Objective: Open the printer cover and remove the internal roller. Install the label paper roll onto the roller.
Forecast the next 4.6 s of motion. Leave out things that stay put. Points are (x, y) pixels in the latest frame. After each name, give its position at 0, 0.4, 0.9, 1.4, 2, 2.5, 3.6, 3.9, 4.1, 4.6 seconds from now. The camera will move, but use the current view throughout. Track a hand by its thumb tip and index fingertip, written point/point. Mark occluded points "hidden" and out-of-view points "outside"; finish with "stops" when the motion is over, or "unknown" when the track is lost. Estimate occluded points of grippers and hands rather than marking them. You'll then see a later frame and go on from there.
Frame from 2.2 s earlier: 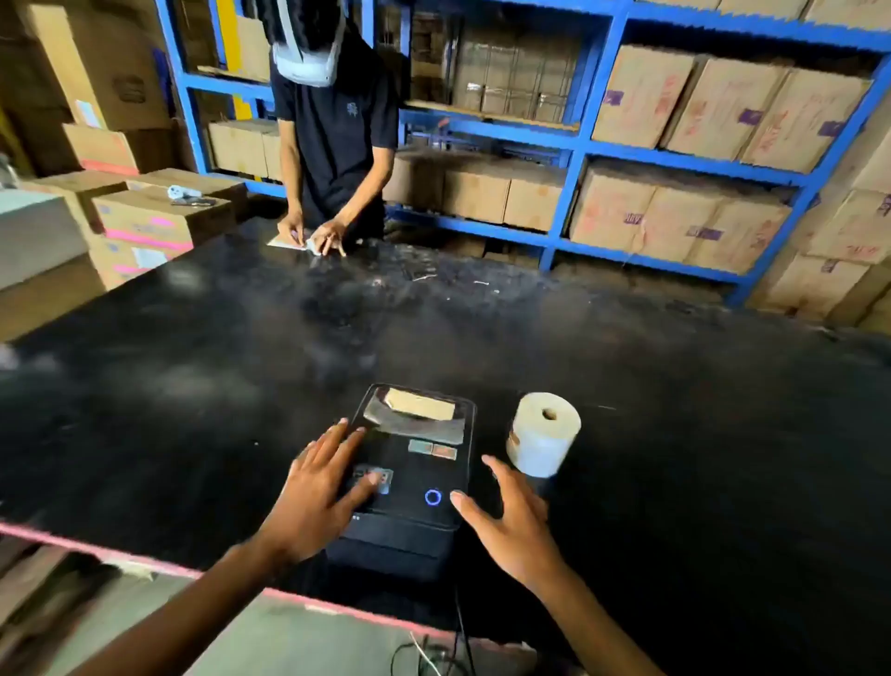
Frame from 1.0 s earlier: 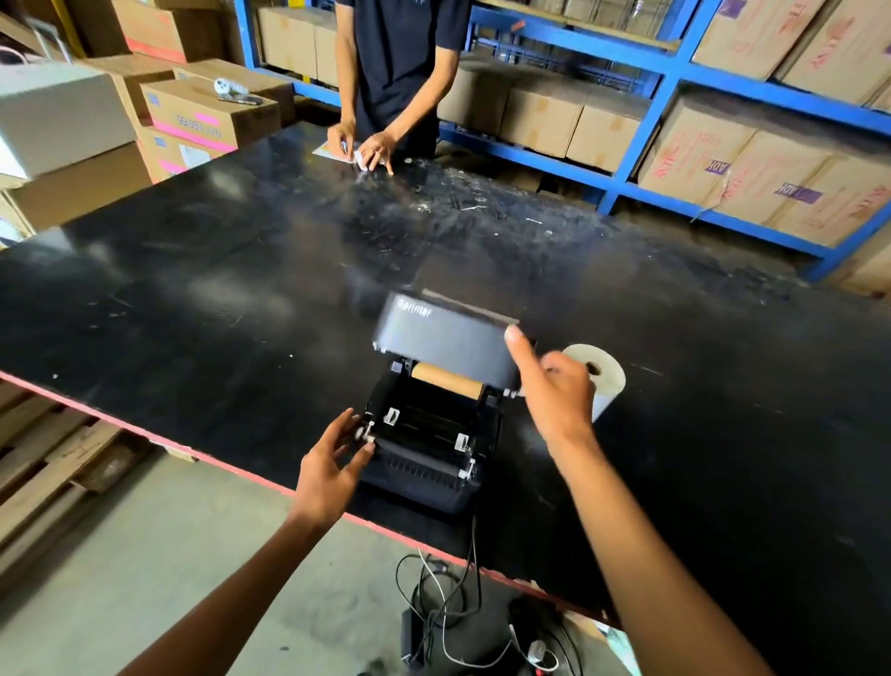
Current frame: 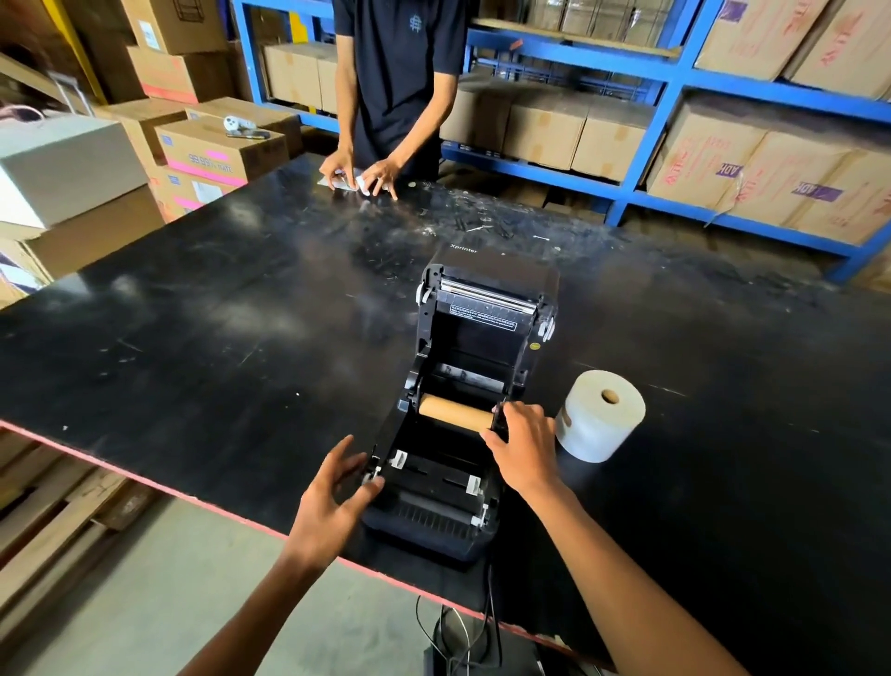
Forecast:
white label paper roll: (600, 415) (600, 415) (600, 415) (600, 415) (600, 415) (600, 415) (688, 457) (708, 452) (723, 458) (648, 451)
black plastic roller spindle: (496, 422) (555, 439) (713, 512) (684, 525) (668, 554) (638, 549) stops
brown cardboard core tube: (455, 413) (513, 423) (723, 513) (704, 522) (668, 487) (697, 522) stops
black plastic roller end plate: (416, 401) (461, 394) (601, 461) (611, 487) (626, 486) (640, 485) hidden hidden hidden hidden
small brown tape strip: (562, 422) hidden hidden hidden hidden hidden (694, 437) (741, 469) (752, 469) (713, 570)
left hand: (375, 486)/(356, 440) (457, 417)/(453, 381) (606, 475)/(618, 450) (606, 488)/(613, 477) (605, 488)/(604, 480) (576, 444)/(578, 441) (672, 429)/(671, 449) (722, 441)/(680, 431) (735, 443)/(704, 447) (638, 417)/(625, 433)
right hand: (486, 424)/(499, 410) (547, 437)/(542, 435) (746, 533)/(730, 521) (710, 530)/(699, 541) (698, 542)/(721, 576) (690, 463)/(686, 456) (730, 466)/(716, 465) (739, 444)/(741, 435) (751, 449)/(752, 455) (708, 554)/(715, 557)

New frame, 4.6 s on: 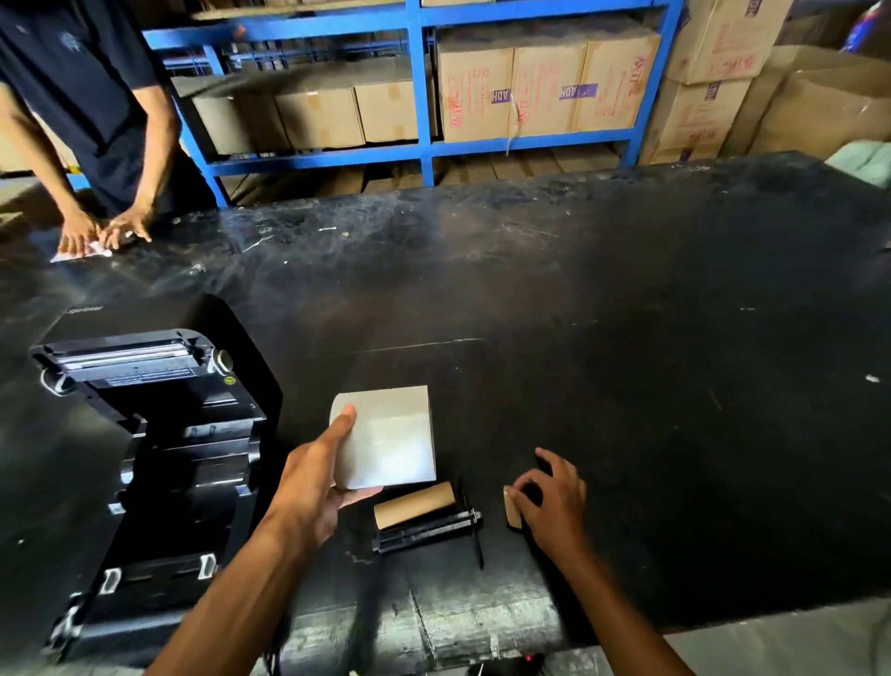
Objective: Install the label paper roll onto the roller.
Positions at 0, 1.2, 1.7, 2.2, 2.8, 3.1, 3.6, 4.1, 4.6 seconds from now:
white label paper roll: (384, 438) (366, 425) (383, 395) (408, 366) (454, 376) (475, 392) (452, 400) (420, 401) (298, 419)
black plastic roller spindle: (429, 531) (467, 403) (473, 379) (463, 359) (392, 367) (413, 377) (389, 390) (352, 404) (349, 377)
black plastic roller end plate: hidden hidden hidden hidden hidden (408, 472) (379, 394) (369, 398) (235, 430)
left hand: (356, 410)/(362, 428) (314, 406)/(329, 410) (344, 373)/(345, 377) (374, 351)/(350, 335) (394, 416)/(393, 406) (400, 476)/(390, 452) (376, 408)/(378, 384) (352, 414)/(352, 386) (214, 433)/(231, 417)
right hand: (508, 494)/(516, 493) (512, 398)/(523, 397) (497, 374)/(512, 372) (450, 333)/(462, 310) (462, 351)/(461, 343) (486, 366)/(483, 363) (462, 371)/(458, 370) (427, 376)/(426, 362) (281, 407)/(327, 342)

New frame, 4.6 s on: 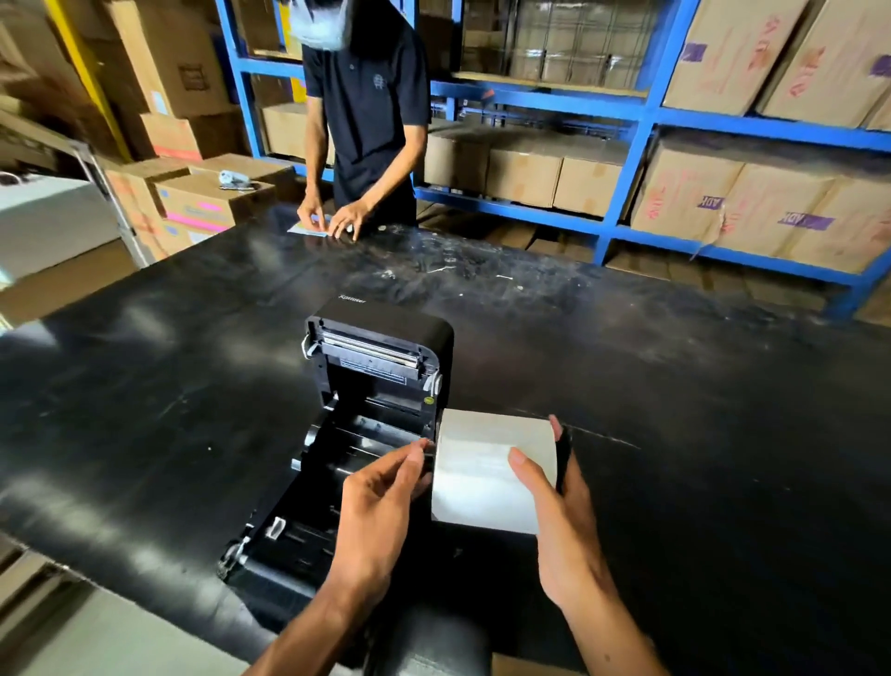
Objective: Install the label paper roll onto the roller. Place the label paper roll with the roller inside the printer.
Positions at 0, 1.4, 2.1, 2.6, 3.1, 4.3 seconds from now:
white label paper roll: (493, 471) (344, 429) (340, 439) (331, 442) (330, 441) (324, 432)
black plastic roller spindle: (562, 457) (395, 437) (390, 444) (386, 442) (385, 437) (367, 422)
left hand: (424, 451)/(442, 443) (315, 409)/(348, 404) (304, 428)/(337, 424) (293, 427)/(328, 423) (293, 435)/(329, 428) (283, 422)/(322, 414)
right hand: (510, 464)/(543, 410) (390, 432)/(414, 392) (381, 434)/(406, 410) (360, 436)/(390, 410) (366, 422)/(395, 405) (336, 424)/(375, 389)

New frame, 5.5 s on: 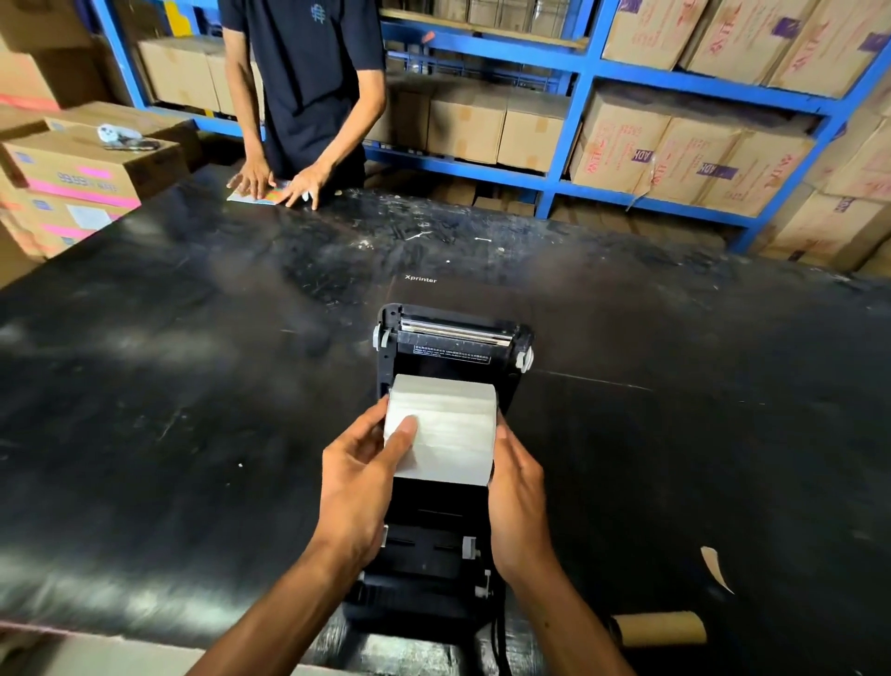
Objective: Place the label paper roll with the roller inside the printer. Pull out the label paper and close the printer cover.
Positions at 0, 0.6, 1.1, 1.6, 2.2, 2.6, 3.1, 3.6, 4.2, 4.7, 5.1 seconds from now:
white label paper roll: (441, 431) (439, 455) (432, 463) (430, 466) (428, 464) (433, 463) (434, 465) (435, 464) (433, 471) stops
left hand: (413, 424)/(408, 397) (415, 451)/(418, 418) (407, 478)/(406, 437) (400, 479)/(392, 437) (398, 483)/(388, 439) (397, 481)/(384, 439) (392, 499)/(381, 492) (393, 485)/(383, 492) (385, 517)/(375, 506) stops
right hand: (494, 428)/(478, 409) (467, 459)/(463, 434) (455, 473)/(474, 443) (454, 478)/(475, 447) (453, 476)/(474, 443) (457, 475)/(473, 448) (461, 482)/(472, 497) (463, 494)/(471, 514) (463, 524)/(459, 531) (464, 528)/(458, 537) (464, 521)/(459, 529)

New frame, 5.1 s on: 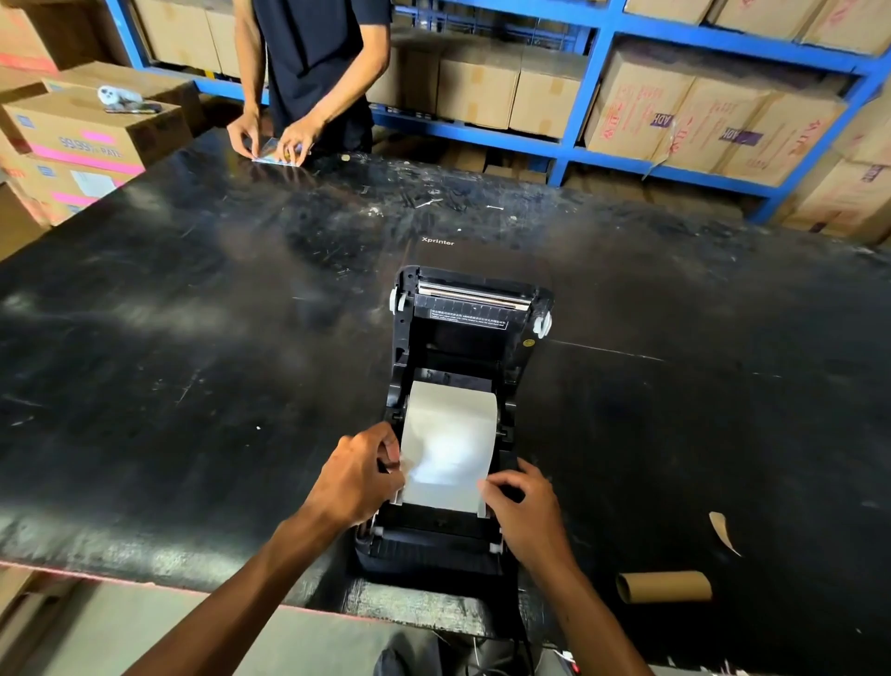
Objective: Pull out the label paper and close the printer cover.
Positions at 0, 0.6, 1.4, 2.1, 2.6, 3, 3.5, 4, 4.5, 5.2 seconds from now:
black label printer with hinged cover: (457, 376) (457, 376) (457, 376) (457, 376) (457, 376) (457, 376) (457, 376) (457, 376) (450, 369) (446, 466)
white label paper roll: (450, 436) (448, 434) (448, 436) (454, 445) (477, 510) (481, 571) (481, 576) outside stops
left hand: (399, 474)/(394, 463) (401, 471)/(396, 463) (401, 473)/(398, 466) (431, 526)/(428, 499) (411, 566)/(415, 569) (405, 612)/(409, 614) (376, 606)/(381, 610) (365, 540)/(340, 519) (337, 497)/(367, 544) (341, 480)/(360, 496)
right hand: (479, 482)/(474, 490) (479, 487)/(477, 505) (452, 528)/(454, 517) (467, 503)/(470, 519) (472, 561)/(476, 575) (468, 617)/(476, 634) (458, 660)/(464, 670) (474, 592)/(477, 596) (508, 273)/(524, 254) (489, 553)/(547, 451)

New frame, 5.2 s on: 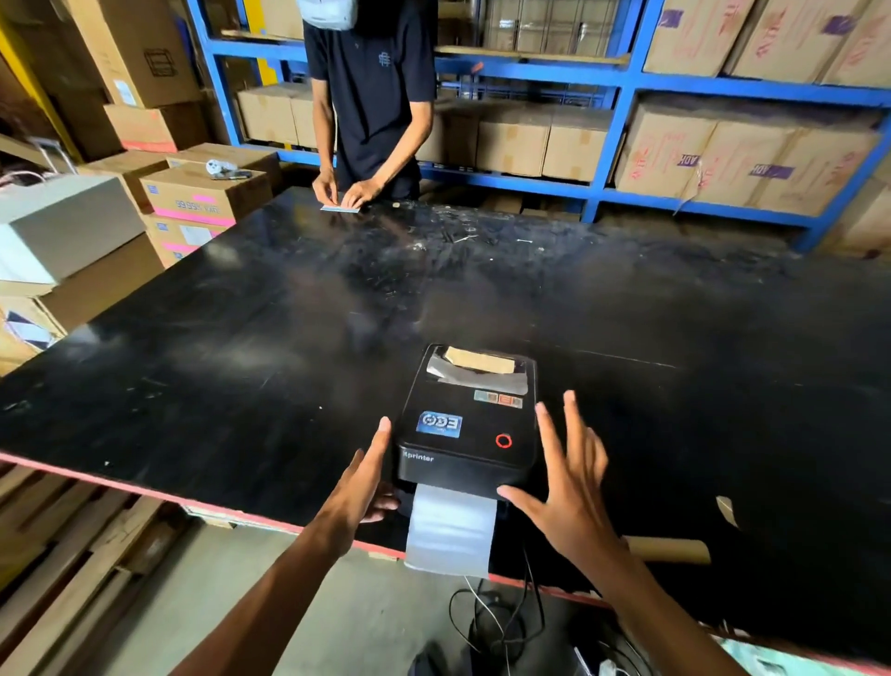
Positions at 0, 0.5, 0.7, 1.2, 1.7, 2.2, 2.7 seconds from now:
left hand: (385, 419)/(399, 450) (403, 447)/(415, 481) (401, 446)/(415, 484) (410, 449)/(421, 484) (403, 445)/(413, 474) stops
right hand: (496, 484)/(540, 400) (515, 475)/(510, 476) stops

